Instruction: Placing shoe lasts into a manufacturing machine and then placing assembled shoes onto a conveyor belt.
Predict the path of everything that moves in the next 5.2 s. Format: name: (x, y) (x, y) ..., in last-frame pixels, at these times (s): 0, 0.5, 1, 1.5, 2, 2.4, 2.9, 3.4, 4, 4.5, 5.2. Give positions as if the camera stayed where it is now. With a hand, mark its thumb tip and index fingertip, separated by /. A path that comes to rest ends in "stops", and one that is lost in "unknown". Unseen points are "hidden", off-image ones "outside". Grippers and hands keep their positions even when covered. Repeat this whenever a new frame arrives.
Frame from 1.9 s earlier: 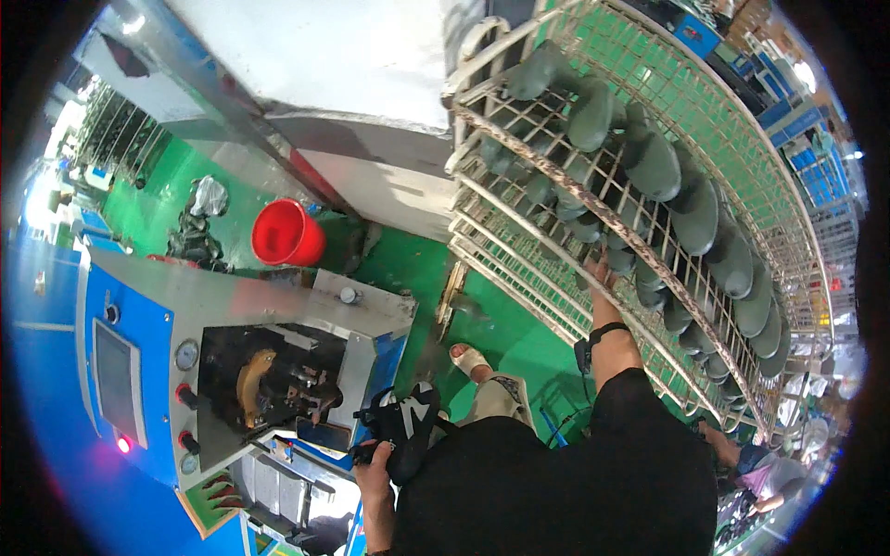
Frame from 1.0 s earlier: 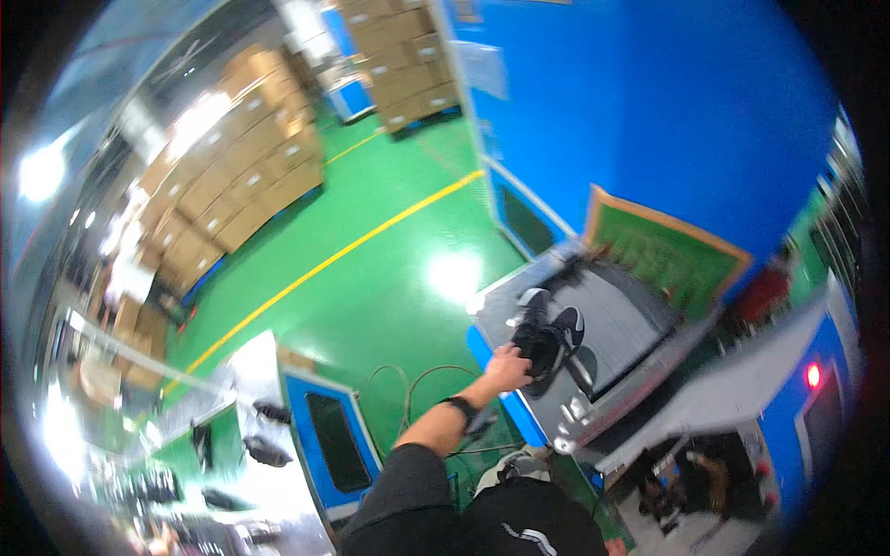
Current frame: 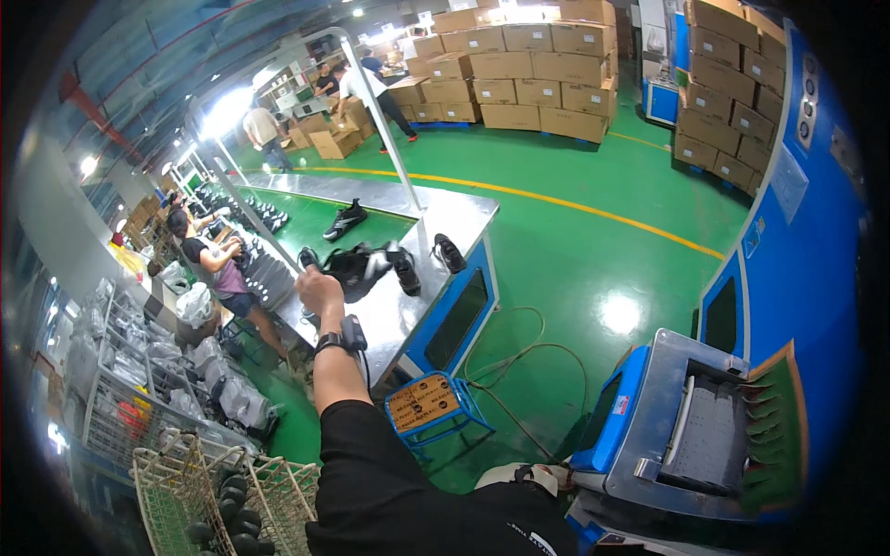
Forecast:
black sneaker with white markings: (348, 264) (406, 236) hidden hidden hidden hidden hidden hidden hidden hidden hidden
black sneaker with white markings: (364, 278) (376, 220) hidden hidden hidden hidden hidden hidden hidden hidden hidden
black 361° sneaker: hidden hidden (786, 456) (755, 472) (774, 470) (772, 454) (768, 504) hidden outside outside outside
green shoe last: hidden hidden hidden hidden hidden (735, 459) (708, 507) (685, 539) outside outside outside
left hand: (326, 276)/(321, 273) (559, 375)/(557, 373) (670, 473)/(667, 472) (754, 464)/(764, 464) (739, 486)/(752, 472) (719, 465)/(726, 454) (672, 522)/(703, 491) outside/(658, 538) outside outside outside
right hand: (615, 514)/(618, 509) outside unknown

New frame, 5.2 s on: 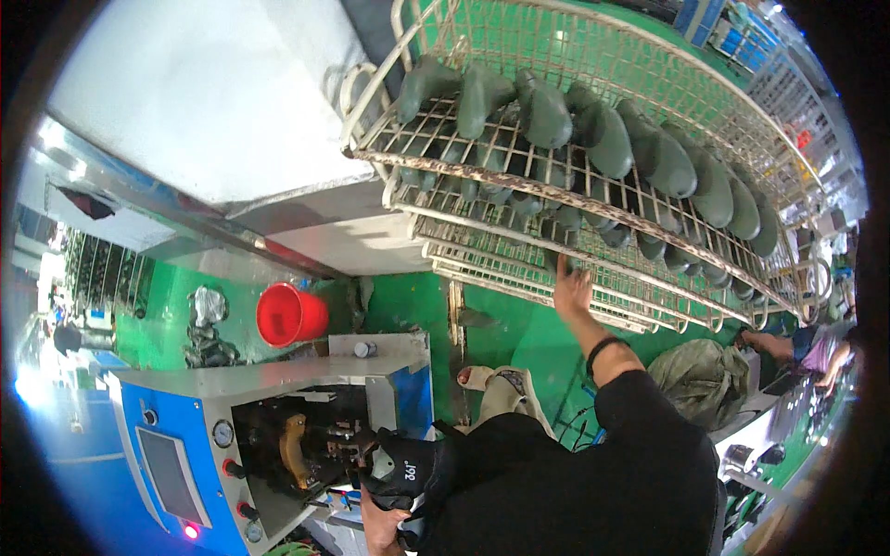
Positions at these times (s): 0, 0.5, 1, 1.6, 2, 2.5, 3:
black 361° sneaker: (407, 475) (397, 479) (389, 494) (391, 485) (402, 495) (411, 509) (398, 496)
green shoe last: (559, 243) (552, 279) (550, 281) (572, 241) (565, 242) stops
green shoe last: (515, 225) (515, 225) (515, 225) (515, 225) (498, 221) (478, 237) (476, 257)
green shoe last: (381, 463) (368, 464) (359, 481) (361, 472) (373, 486) (379, 504) (364, 488)
left hand: (412, 511)/(373, 469) (389, 514)/(355, 473) (383, 529)/(351, 481) (390, 518)/(357, 475) (403, 526)/(370, 491) (409, 536)/(383, 511) (399, 527)/(368, 494)
right hand: (564, 279)/(566, 255) (545, 317)/(544, 287) (544, 323)/(547, 292) (568, 260)/(580, 253) (484, 251)/(490, 228) (483, 269)/(479, 238) (498, 305)/(481, 275)

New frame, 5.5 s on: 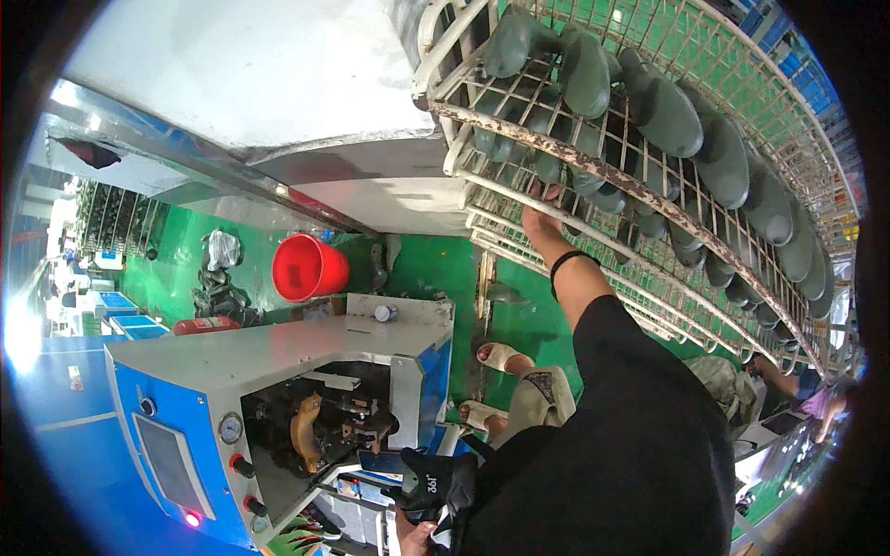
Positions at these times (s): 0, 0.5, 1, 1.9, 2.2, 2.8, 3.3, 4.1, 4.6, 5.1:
black 361° sneaker: (438, 493) (411, 460) (462, 467) (512, 436) (521, 434) (492, 451) (488, 494) (461, 430) (522, 441) (534, 404)
green shoe last: (548, 164) (564, 292) (738, 415) (784, 325) (784, 331) hidden hidden hidden hidden hidden
green shoe last: hidden hidden hidden hidden hidden hidden (492, 154) (668, 382) (781, 391) (785, 342)
green shoe last: (409, 480) (384, 441) (450, 444) (488, 408) (501, 400) (472, 422) (463, 488) (446, 404) (518, 408) (524, 370)
left hand: (407, 518)/(380, 495) (400, 492)/(376, 450) (442, 500)/(431, 433) (502, 473)/(477, 411) (503, 465)/(488, 405) (483, 482)/(464, 427) (460, 515)/(432, 499) (436, 450)/(429, 412) (509, 461)/(495, 403) (515, 429)/(499, 374)
right hand: (555, 213)/(547, 198) (582, 314)/(584, 303) (719, 440)/(731, 429) (790, 327)/(799, 314) (790, 323)/(790, 319) (614, 350)/(614, 340) (478, 190)/(502, 172) (695, 411)/(691, 391) (751, 435)/(751, 436) (786, 356)/(786, 357)

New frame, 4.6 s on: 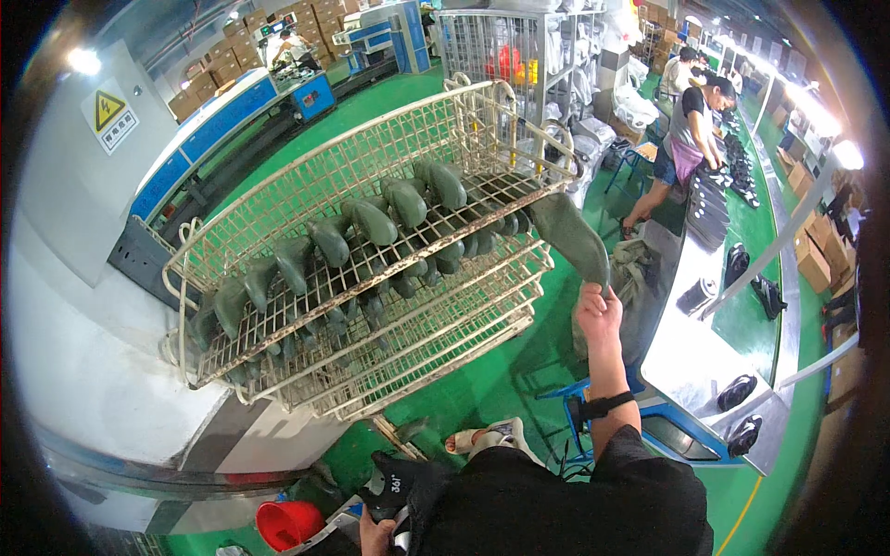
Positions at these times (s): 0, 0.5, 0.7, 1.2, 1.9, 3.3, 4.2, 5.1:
black 361° sneaker: (407, 498) (391, 473) (394, 474) (407, 495) (438, 548) (426, 528) (444, 534) outside
green shoe last: (572, 236) (537, 217) (531, 219) hidden hidden hidden hidden hidden
green shoe last: (375, 482) (360, 460) (361, 459) (378, 491) outside (404, 538) (423, 543) outside
left hand: (390, 513)/(376, 492) (379, 493)/(361, 476) (381, 491)/(367, 474) (411, 519)/(384, 503) outside (419, 546)/(424, 544) (440, 550)/(438, 550) outside
right hand: (605, 282)/(599, 286) (555, 217)/(549, 220) (540, 199)/(533, 201) (475, 321)/(475, 328) (372, 376)/(352, 364) (373, 338)/(371, 320) (335, 358)/(340, 336) outside

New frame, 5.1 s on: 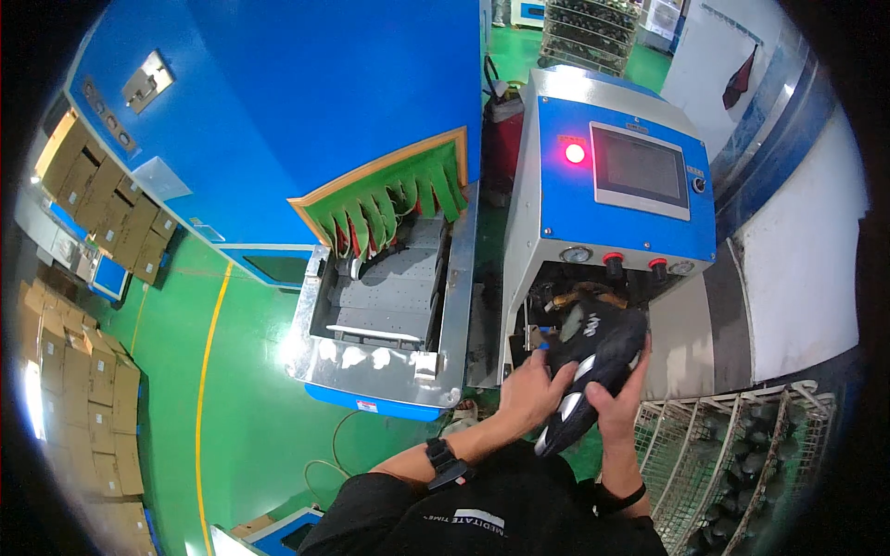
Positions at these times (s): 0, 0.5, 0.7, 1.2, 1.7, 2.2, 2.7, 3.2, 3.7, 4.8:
black 361° sneaker: (591, 364) (602, 425) (613, 389) (594, 359) (592, 343) (581, 392) (536, 440) (547, 416) (576, 424) (355, 349)
green shoe last: (570, 325) (582, 380) hidden hidden hidden (593, 331) (583, 355) (668, 457) (676, 472) hidden
left hand: (568, 363)/(544, 362) (555, 406)/(549, 412) (551, 409)/(540, 409) (537, 402)/(527, 406) (536, 404)/(521, 412) (547, 372)/(558, 406) (531, 417)/(530, 427) (545, 410)/(532, 396) (585, 430)/(578, 414) (362, 376)/(352, 379)
right hand: (592, 389)/(636, 333) (620, 410)/(603, 391) (622, 378)/(640, 344) (577, 340)/(602, 300) (579, 334)/(613, 301) (571, 421)/(595, 385) (577, 382)/(581, 369) (639, 469)/(652, 475) (670, 482)/(672, 487) (547, 234)/(570, 206)

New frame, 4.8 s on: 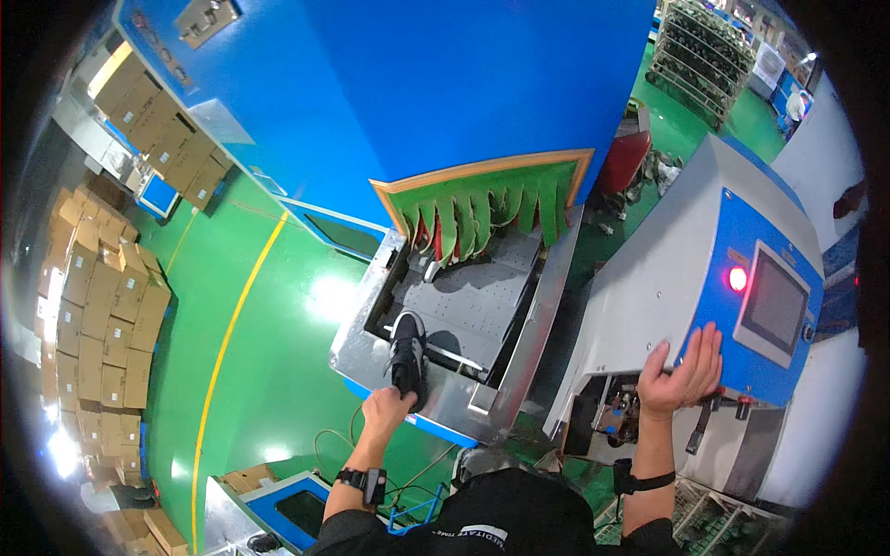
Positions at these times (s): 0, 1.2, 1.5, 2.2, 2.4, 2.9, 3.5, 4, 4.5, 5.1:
black sneaker with white markings: (448, 259) (549, 413) (629, 477) (657, 493) (665, 473) (644, 447) (655, 459) (583, 530) (591, 500) (614, 518)
green shoe last: hidden (538, 353) (600, 436) (646, 455) hidden hidden hidden (640, 452) (664, 487) outside
left hand: (409, 394)/(398, 393) (499, 474)/(534, 454) (586, 508)/(585, 474) (604, 519)/(589, 526) (595, 468)/(589, 478) (587, 433)/(585, 443) (603, 456)/(597, 467) (586, 489)/(583, 498) (586, 471)/(579, 472) (611, 490)/(599, 487)
right hand: (667, 341)/(703, 326) (615, 446)/(646, 392) (652, 461)/(629, 433) (671, 483)/(681, 455) (662, 459)/(698, 426) (645, 417)/(679, 386) (636, 456)/(679, 440) (611, 511)/(640, 490) (631, 523)/(659, 506) outside

